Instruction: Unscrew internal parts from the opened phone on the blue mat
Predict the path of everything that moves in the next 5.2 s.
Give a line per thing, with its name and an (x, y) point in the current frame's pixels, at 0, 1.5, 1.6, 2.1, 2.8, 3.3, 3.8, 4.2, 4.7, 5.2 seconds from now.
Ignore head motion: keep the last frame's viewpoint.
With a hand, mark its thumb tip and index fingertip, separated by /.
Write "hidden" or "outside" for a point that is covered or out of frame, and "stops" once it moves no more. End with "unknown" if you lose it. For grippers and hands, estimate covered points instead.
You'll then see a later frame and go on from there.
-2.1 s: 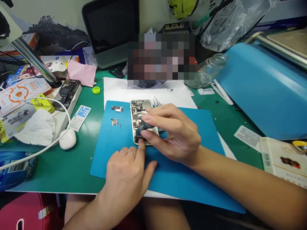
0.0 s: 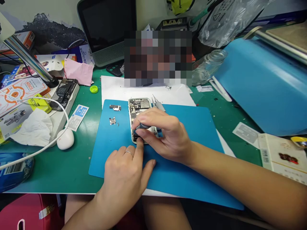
dark gray precision screwdriver: (142, 127) (184, 94) (184, 90) (175, 96) (170, 108) (168, 114) stops
silver-gray precision screwdriver: (159, 105) (159, 105) (159, 105) (159, 105) (159, 105) (159, 105) (159, 105) (159, 105) (159, 105) (174, 119)
left hand: (150, 156)/(141, 148) (152, 157)/(142, 139) stops
right hand: (139, 131)/(135, 125) (168, 104)/(188, 80) (170, 101)/(182, 79) (165, 96)/(156, 84) (175, 108)/(166, 111) (171, 118)/(161, 114) (165, 124)/(166, 123) (166, 123)/(167, 124) (168, 120)/(167, 123) (166, 124)/(159, 120)

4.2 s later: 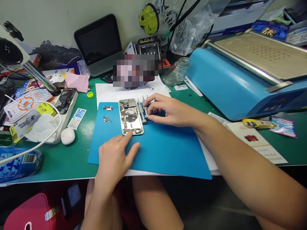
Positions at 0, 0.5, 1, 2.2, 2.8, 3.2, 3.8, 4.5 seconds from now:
dark gray precision screwdriver: (148, 110) (149, 110) (149, 111) (143, 105) stops
silver-gray precision screwdriver: (145, 109) (145, 109) (145, 110) (170, 89) (159, 95) (159, 95) (136, 111) (118, 128)
left hand: (136, 142)/(131, 131) (137, 143)/(132, 132) (138, 143)/(132, 132) (137, 143)/(131, 132) (137, 144)/(130, 133) (137, 143)/(131, 132) (138, 146)/(132, 133) (138, 148)/(132, 149)
right hand: (148, 117)/(151, 118) (150, 115)/(150, 118) (148, 118)/(144, 116) (178, 75)/(174, 81) (158, 87)/(158, 84) (153, 97)/(155, 81) (133, 115)/(133, 101) (117, 131)/(116, 129)

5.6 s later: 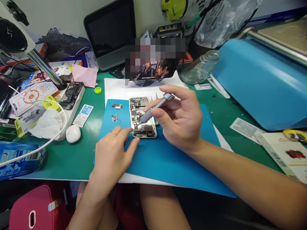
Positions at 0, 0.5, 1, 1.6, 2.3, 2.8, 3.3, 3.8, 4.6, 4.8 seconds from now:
silver-gray precision screwdriver: (155, 108) (151, 115) stops
left hand: (134, 137)/(132, 131) (132, 137)/(133, 133) (132, 137)/(133, 139) (132, 137)/(133, 140) (133, 138)/(133, 139) (131, 138)/(133, 137) (133, 138)/(134, 137) stops
right hand: (151, 112)/(158, 92) (147, 118)/(153, 99) (147, 119)/(152, 100) (144, 123)/(152, 101) (143, 124)/(150, 103) (144, 123)/(153, 102) stops

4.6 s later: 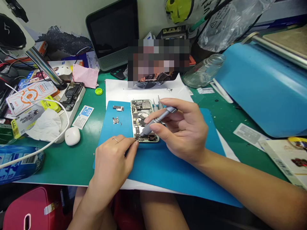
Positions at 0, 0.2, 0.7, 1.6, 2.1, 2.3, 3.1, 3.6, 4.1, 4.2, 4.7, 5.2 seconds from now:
silver-gray precision screwdriver: (156, 121) (156, 120) (156, 120) (156, 120) (151, 125) (150, 125) (149, 126) (156, 123) stops
left hand: (134, 142)/(136, 144) (134, 142)/(136, 144) (134, 142)/(136, 143) (135, 143)/(136, 142) (135, 145)/(136, 138) (136, 145)/(136, 138) (138, 146)/(137, 136) (136, 143)/(138, 141) (136, 144)/(138, 144) stops
right hand: (150, 128)/(159, 105) (150, 127)/(159, 105) (149, 128)/(158, 104) (150, 127)/(159, 104) (144, 132)/(147, 116) (143, 131)/(143, 114) (142, 132)/(141, 116) (149, 130)/(157, 108) (149, 131)/(158, 109) (149, 131)/(157, 109) stops

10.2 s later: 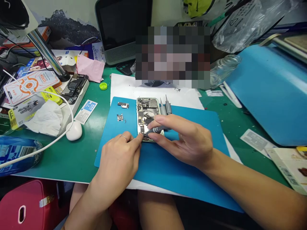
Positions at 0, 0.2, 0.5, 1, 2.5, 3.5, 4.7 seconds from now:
silver-gray precision screwdriver: (157, 130) (157, 129) (158, 128) (163, 118) (162, 119) (163, 118) (160, 125)
left hand: (137, 142)/(143, 135) (136, 142)/(143, 135) (138, 143)/(142, 135) (141, 142)/(141, 142) (141, 143)/(143, 144) (144, 144)/(143, 140) (143, 145)/(143, 134)
right hand: (148, 134)/(159, 120) (149, 134)/(161, 117) (149, 133)/(160, 117) (158, 120)/(165, 97) (158, 123)/(164, 98) (158, 122)/(166, 98) (150, 132)/(161, 114)

